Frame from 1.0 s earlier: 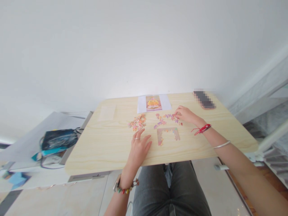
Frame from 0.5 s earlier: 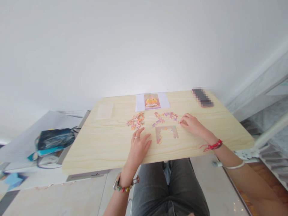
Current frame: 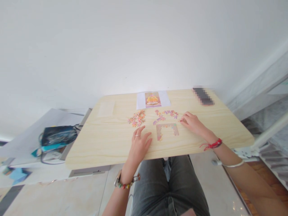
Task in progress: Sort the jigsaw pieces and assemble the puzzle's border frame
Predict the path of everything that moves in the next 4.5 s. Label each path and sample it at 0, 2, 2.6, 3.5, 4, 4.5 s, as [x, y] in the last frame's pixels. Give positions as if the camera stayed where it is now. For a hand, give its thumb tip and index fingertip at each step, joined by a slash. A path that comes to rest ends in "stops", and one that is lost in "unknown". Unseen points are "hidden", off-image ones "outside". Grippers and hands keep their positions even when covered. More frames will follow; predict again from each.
pink-orange jigsaw piece: [159, 114] [158, 113] [160, 124] [161, 141] stops
left hand: [149, 138]/[151, 134] [147, 136]/[148, 132] [154, 138]/[155, 133] [157, 143]/[159, 142] [157, 142]/[159, 140] [157, 141]/[159, 139]
right hand: [182, 122]/[182, 123] [159, 113]/[160, 116] [161, 129]/[162, 129] [163, 142]/[163, 142] [163, 141]/[163, 141] [162, 139]/[163, 141]

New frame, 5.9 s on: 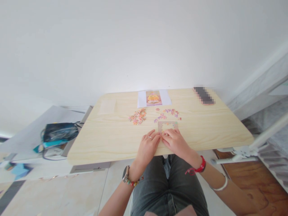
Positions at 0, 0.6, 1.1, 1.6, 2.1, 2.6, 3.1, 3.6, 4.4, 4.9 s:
left hand: [160, 140]/[162, 138] [160, 139]/[163, 135] [158, 135]/[160, 125] [158, 135]/[158, 126] [156, 134]/[157, 124] [154, 136]/[154, 126] [154, 136]/[154, 127] stops
right hand: [163, 138]/[162, 139] [177, 130]/[175, 126] [176, 130]/[174, 125] [177, 129]/[174, 124] [166, 112]/[165, 112] [161, 109]/[161, 109] [169, 112]/[169, 113] [166, 107]/[166, 109] [174, 111]/[173, 111] [171, 113]/[173, 114]

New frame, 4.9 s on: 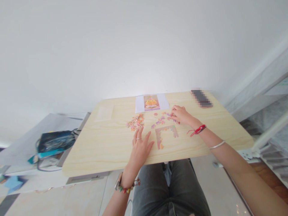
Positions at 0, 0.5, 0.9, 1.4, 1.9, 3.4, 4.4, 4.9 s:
purple-pink jigsaw piece: [171, 115] [167, 142] [168, 144] [167, 147] [162, 152] [160, 151] stops
left hand: [151, 141]/[150, 133] [151, 142]/[150, 134] [151, 142]/[151, 134] [153, 144]/[153, 136] [154, 146]/[156, 139] [157, 143]/[158, 140] [149, 140]/[150, 137] [153, 141]/[155, 138]
right hand: [170, 117]/[172, 118] [168, 142]/[168, 141] [169, 145]/[171, 142] [168, 146]/[170, 146] [163, 151]/[165, 151] [177, 136]/[175, 137] [164, 113]/[165, 114] [171, 125]/[171, 125]

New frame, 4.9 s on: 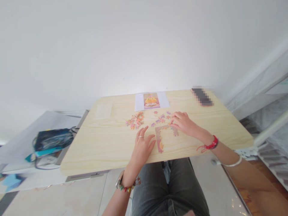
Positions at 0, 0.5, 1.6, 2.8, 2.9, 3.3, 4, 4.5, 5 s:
pink jigsaw piece: [156, 112] [156, 112] [156, 112] [156, 112] [156, 112] [156, 112] [174, 129] [170, 139] [172, 141]
left hand: [153, 139]/[154, 137] [151, 139]/[153, 136] [155, 135]/[156, 128] [148, 136]/[148, 128] [148, 136]/[148, 128] [147, 136]/[147, 129] [154, 138]/[154, 129] [153, 139]/[153, 131] [153, 140]/[154, 132]
right hand: [171, 124]/[171, 123] [167, 112]/[168, 113] [176, 132]/[172, 128] [177, 116]/[177, 117] [176, 116]/[175, 116] [157, 113]/[156, 112] [174, 128]/[176, 128] [169, 138]/[171, 137] [173, 140]/[174, 139]

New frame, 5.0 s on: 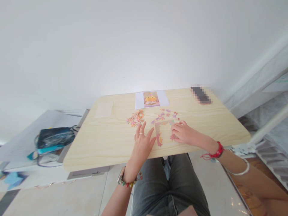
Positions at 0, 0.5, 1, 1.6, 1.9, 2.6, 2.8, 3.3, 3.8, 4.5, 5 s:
pink jigsaw piece: [172, 137] [177, 139] [177, 140] [176, 133] [176, 133] [176, 132] [176, 132] [175, 132] [176, 132] stops
left hand: [153, 137]/[154, 129] [156, 137]/[156, 129] [155, 137]/[155, 130] [159, 137]/[160, 130] [167, 140]/[169, 133] [172, 139]/[175, 132] [172, 140]/[175, 132] [167, 135]/[174, 131] [166, 134]/[174, 131] [164, 133]/[173, 129] [158, 138]/[163, 134]
right hand: [173, 137]/[174, 136] [178, 139]/[181, 141] [178, 140]/[176, 141] [176, 133]/[177, 133] [175, 132]/[177, 133] [176, 133]/[177, 134] [176, 133]/[177, 134] [177, 132]/[177, 134] [179, 132]/[177, 134] [182, 117]/[182, 119] [167, 114]/[168, 116]

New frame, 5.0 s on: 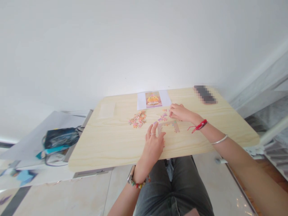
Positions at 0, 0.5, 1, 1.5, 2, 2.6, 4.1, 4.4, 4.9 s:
mauve jigsaw piece: [170, 114] [184, 135] [182, 137] [179, 134] [179, 133] stops
left hand: [160, 139]/[165, 135] [169, 144]/[174, 140] [175, 143]/[175, 141] [177, 136]/[176, 138] [176, 134]/[175, 136] [175, 135]/[175, 135] [176, 137]/[177, 135] [174, 134]/[176, 133] [174, 133]/[175, 133]
right hand: [170, 115]/[171, 117] [184, 134]/[186, 136] [184, 136]/[183, 136] [180, 136]/[182, 136] [179, 134]/[180, 133] stops

